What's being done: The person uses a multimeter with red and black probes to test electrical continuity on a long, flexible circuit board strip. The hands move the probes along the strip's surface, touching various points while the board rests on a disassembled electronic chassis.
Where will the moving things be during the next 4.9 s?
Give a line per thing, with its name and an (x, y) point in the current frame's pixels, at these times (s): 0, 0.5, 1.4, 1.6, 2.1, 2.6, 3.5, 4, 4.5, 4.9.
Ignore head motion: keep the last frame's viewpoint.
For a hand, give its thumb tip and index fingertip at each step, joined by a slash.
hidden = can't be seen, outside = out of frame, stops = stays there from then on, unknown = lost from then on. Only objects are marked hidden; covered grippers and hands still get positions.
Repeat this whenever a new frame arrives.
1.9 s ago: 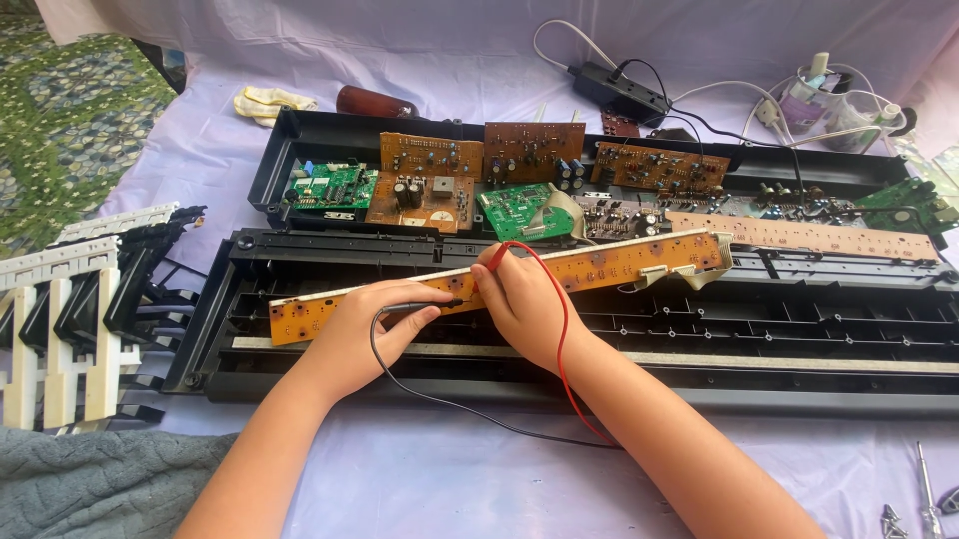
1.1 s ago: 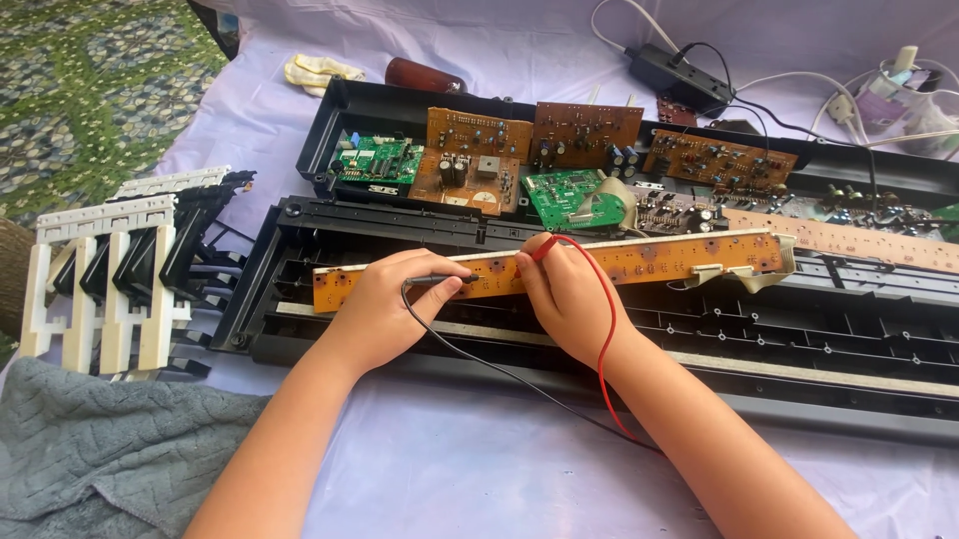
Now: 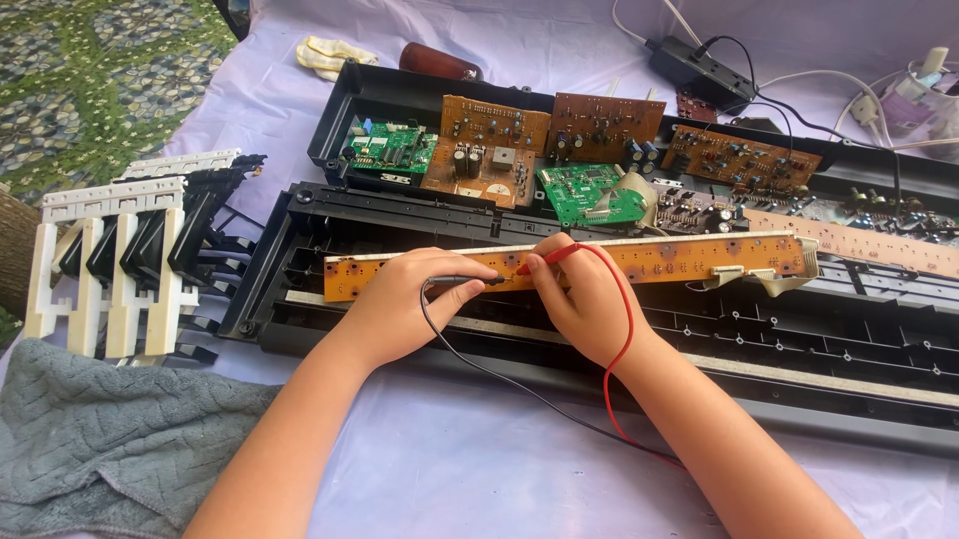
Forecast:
right hand: (532, 258)/(533, 264) (531, 258)/(534, 265) (530, 260)/(532, 264) (531, 260)/(532, 264) (531, 260)/(533, 267) (530, 263)/(531, 267) (526, 260)/(526, 267) (528, 261)/(528, 268) (523, 261)/(519, 262) (518, 265)/(512, 263)

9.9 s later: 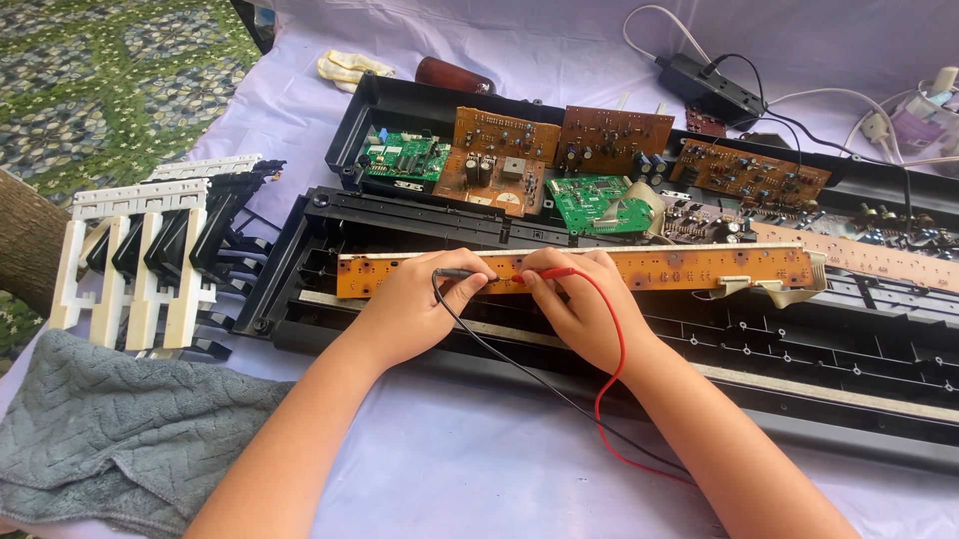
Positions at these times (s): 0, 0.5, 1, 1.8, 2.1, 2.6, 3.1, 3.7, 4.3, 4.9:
right hand: (524, 272)/(520, 270) (524, 275)/(521, 273) (524, 273)/(522, 275) (523, 273)/(516, 269) (523, 275)/(520, 273) (523, 275)/(518, 273) (520, 277)/(513, 273) (514, 286)/(508, 285) stops

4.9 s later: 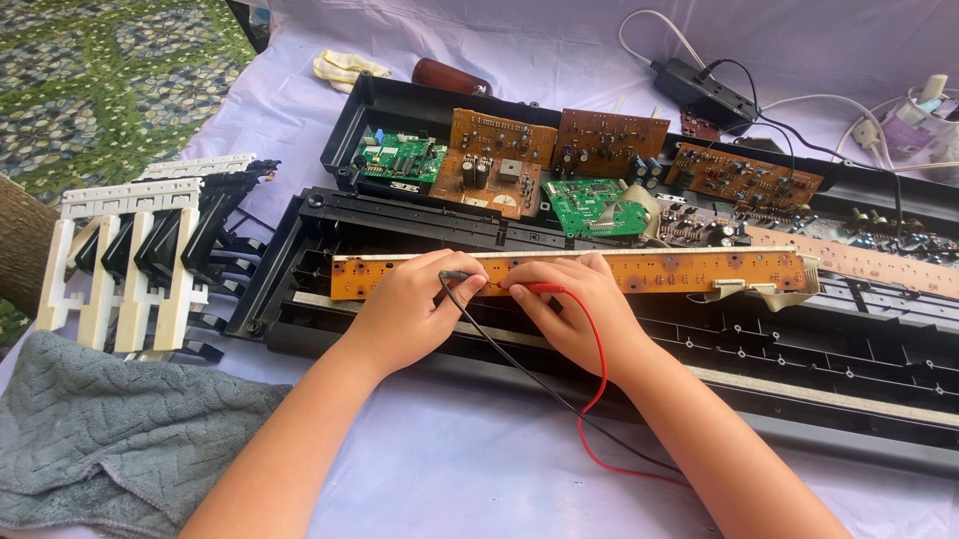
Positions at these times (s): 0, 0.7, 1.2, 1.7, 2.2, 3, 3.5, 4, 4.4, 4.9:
long orange circuit board strip: (628, 273) (627, 273) (626, 273) (625, 272) (626, 274) (595, 268) (601, 263) (605, 267) (609, 269) (613, 266)
black multimeter probe: (456, 277) (455, 276) (455, 276) (458, 276) (448, 268) (426, 265) (421, 271) (423, 277) stops
red multimeter probe: (541, 287) (541, 288) (538, 286) (538, 291) (557, 289) (507, 257) stops
left hand: (480, 273)/(488, 283) (479, 272)/(487, 282) (478, 271)/(486, 280) (479, 272)/(485, 286) (470, 264)/(472, 270) (446, 264)/(455, 267) (442, 268)/(449, 273) (444, 272)/(454, 276) stops
right hand: (510, 288)/(504, 288) (511, 290)/(503, 288) (511, 285)/(501, 283) (509, 290)/(504, 290) (525, 283)/(510, 278) (486, 260)/(477, 269) (486, 268)/(481, 270) stops

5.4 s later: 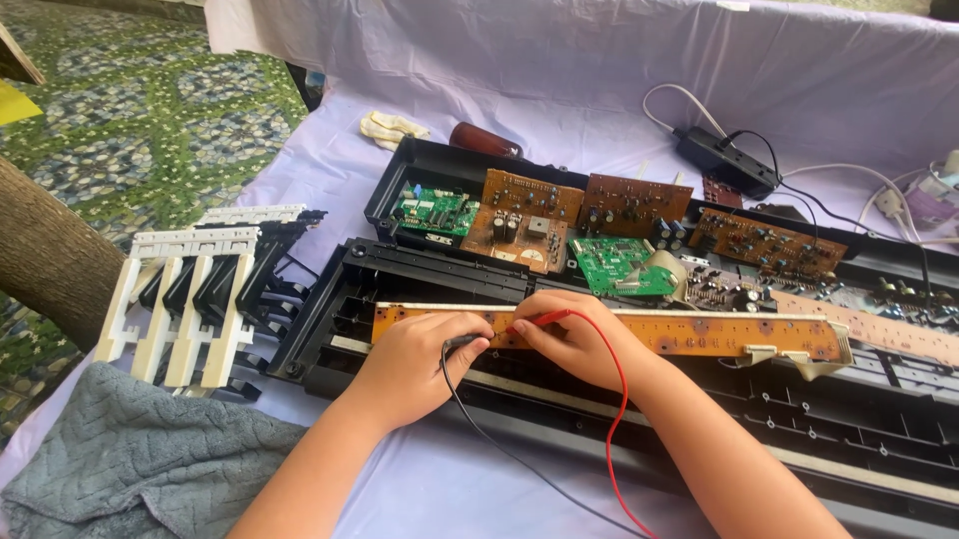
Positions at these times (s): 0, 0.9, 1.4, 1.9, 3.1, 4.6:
left hand: (485, 337)/(493, 333) (480, 337)/(485, 334) (482, 337)/(486, 338) (471, 328)/(469, 330) stops
right hand: (519, 324)/(514, 324) (518, 327)/(512, 327) (521, 328)/(514, 334) (516, 333)/(510, 333) stops

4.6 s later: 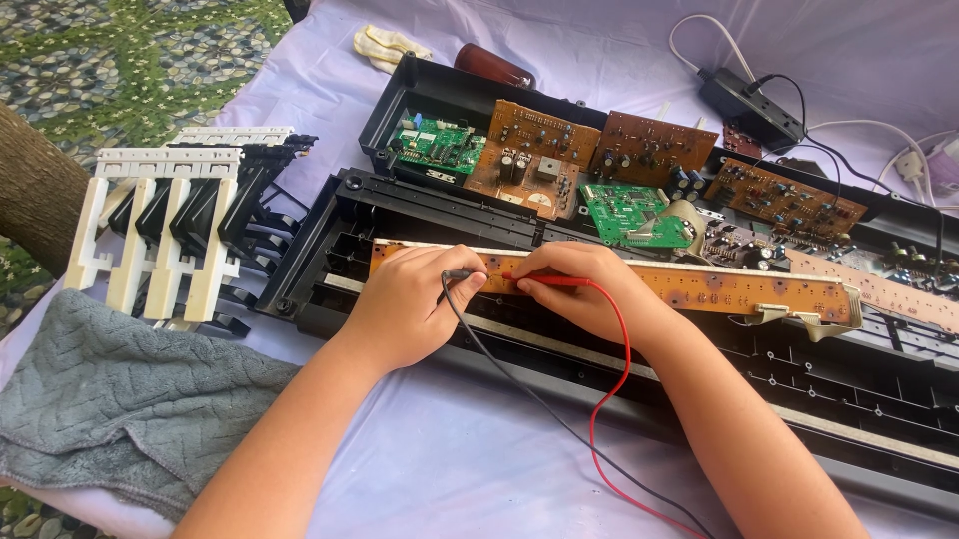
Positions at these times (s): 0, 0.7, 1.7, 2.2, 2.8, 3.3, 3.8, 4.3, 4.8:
black multimeter probe: (460, 274) (456, 275) (448, 270) (449, 270) (450, 271) (450, 271) (451, 272) (448, 271) (437, 259)
left hand: (479, 270)/(480, 277) (476, 271)/(475, 278) (466, 266)/(475, 268) (466, 270)/(475, 270) (468, 267)/(479, 266) (469, 268)/(476, 268) (472, 271)/(476, 272) (468, 268)/(472, 269) (456, 254)/(460, 248)

